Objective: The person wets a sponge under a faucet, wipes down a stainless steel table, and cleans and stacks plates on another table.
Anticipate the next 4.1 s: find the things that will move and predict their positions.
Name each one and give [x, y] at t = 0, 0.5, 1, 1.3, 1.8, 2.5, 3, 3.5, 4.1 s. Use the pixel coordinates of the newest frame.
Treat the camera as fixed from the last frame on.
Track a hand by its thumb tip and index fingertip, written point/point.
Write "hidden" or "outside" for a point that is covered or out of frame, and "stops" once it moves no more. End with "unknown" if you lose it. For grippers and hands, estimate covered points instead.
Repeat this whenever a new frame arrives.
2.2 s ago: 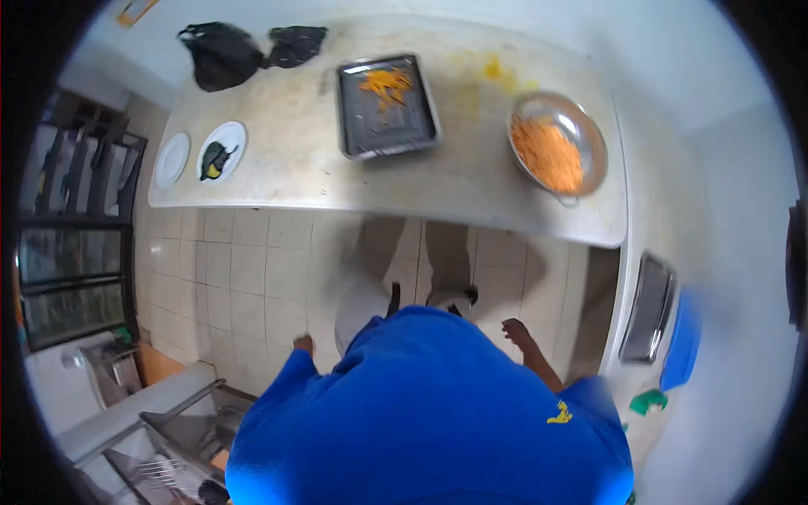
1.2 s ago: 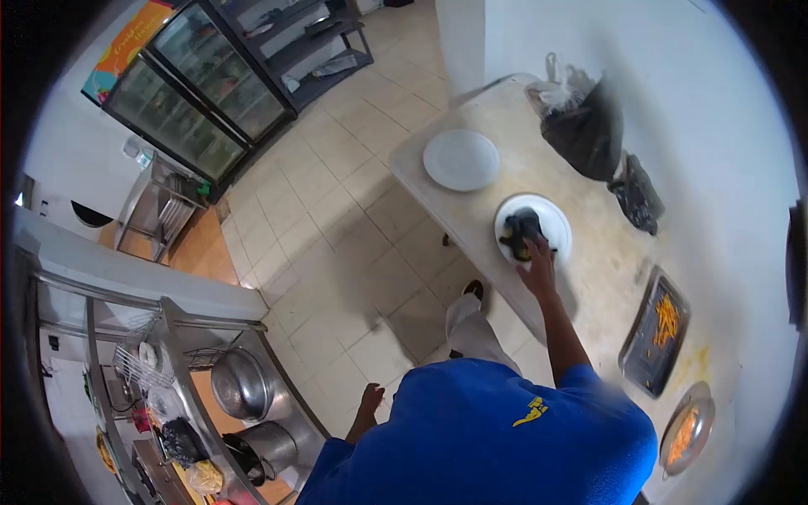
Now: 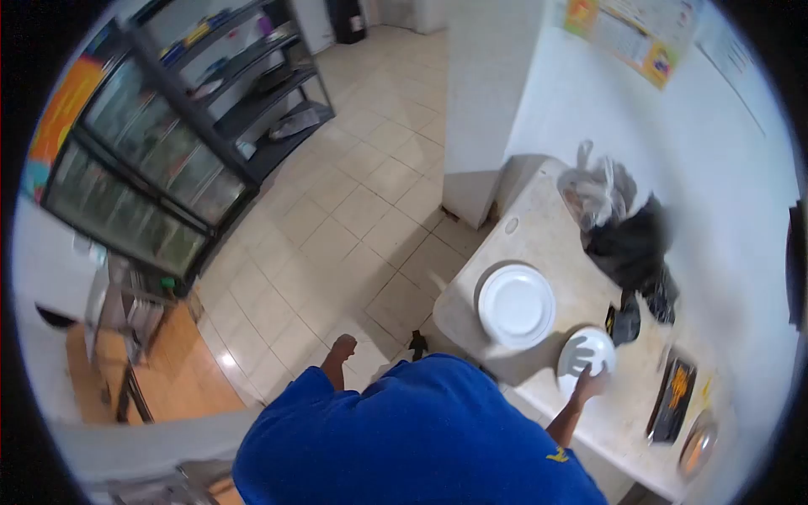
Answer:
left hand: [356, 349]/[353, 346] [366, 344]/[369, 345] [361, 318]/[363, 318] unknown
right hand: [588, 365]/[603, 364] [565, 376]/[586, 381] [558, 356]/[573, 355] [561, 382]/[575, 379] [592, 352]/[609, 348] [562, 338]/[569, 330] [578, 338]/[581, 336] [615, 335]/[627, 329] [660, 318]/[660, 316]

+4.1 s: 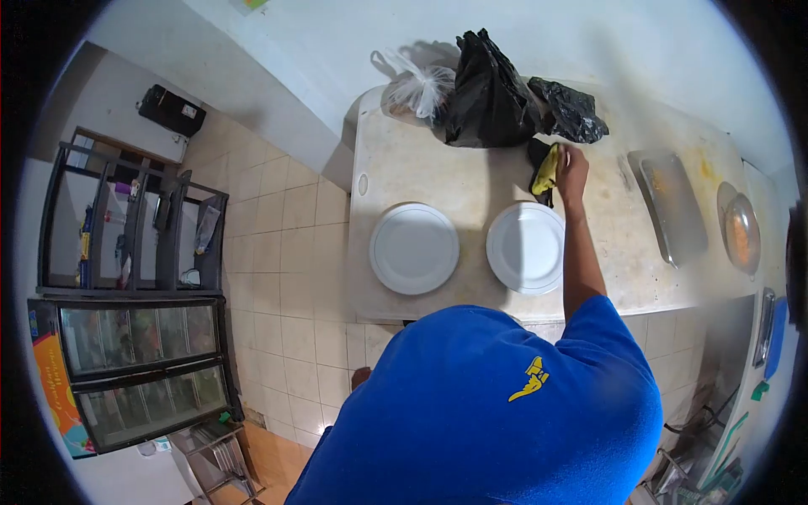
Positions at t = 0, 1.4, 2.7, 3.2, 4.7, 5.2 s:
black and yellow cloth: [545, 170] [606, 206] stops
white round plate: [528, 247] [526, 248] [437, 250] [437, 249] [426, 248] [426, 248]
left hand: [366, 365]/[369, 365] [361, 388]/[356, 382] [320, 343]/[322, 340] [330, 346]/[333, 344] [325, 329]/[328, 328] [319, 301]/[320, 298]
right hand: [562, 148]/[563, 145] [560, 245]/[572, 237] [476, 251]/[480, 255] [467, 253]/[476, 257] [499, 355]/[486, 354] [441, 340]/[428, 340]

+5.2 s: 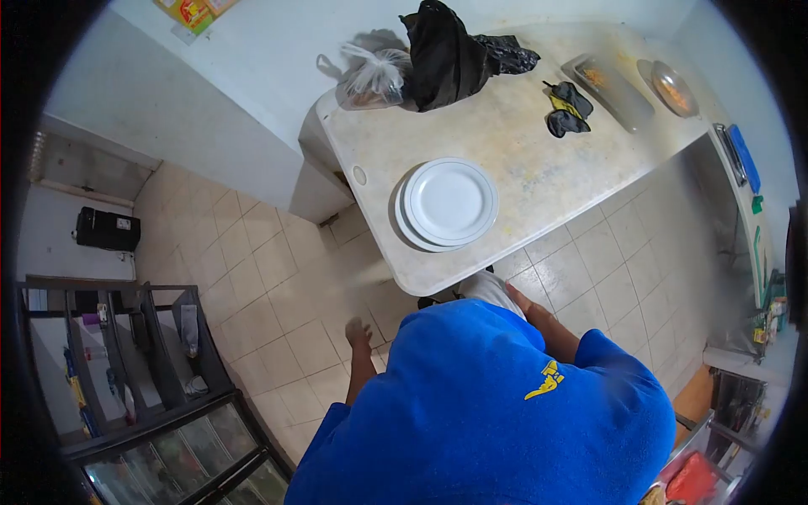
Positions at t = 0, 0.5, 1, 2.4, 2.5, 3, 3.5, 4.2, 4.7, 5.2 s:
left hand: [359, 318]/[357, 317] [384, 231]/[372, 228] [382, 258]/[367, 275] [394, 251]/[385, 264] [392, 254]/[383, 267] stops
right hand: [505, 280]/[489, 293] [527, 220]/[511, 224] [593, 152]/[601, 143] [581, 157]/[586, 145] [580, 158]/[586, 146] [524, 195]/[527, 180] stops

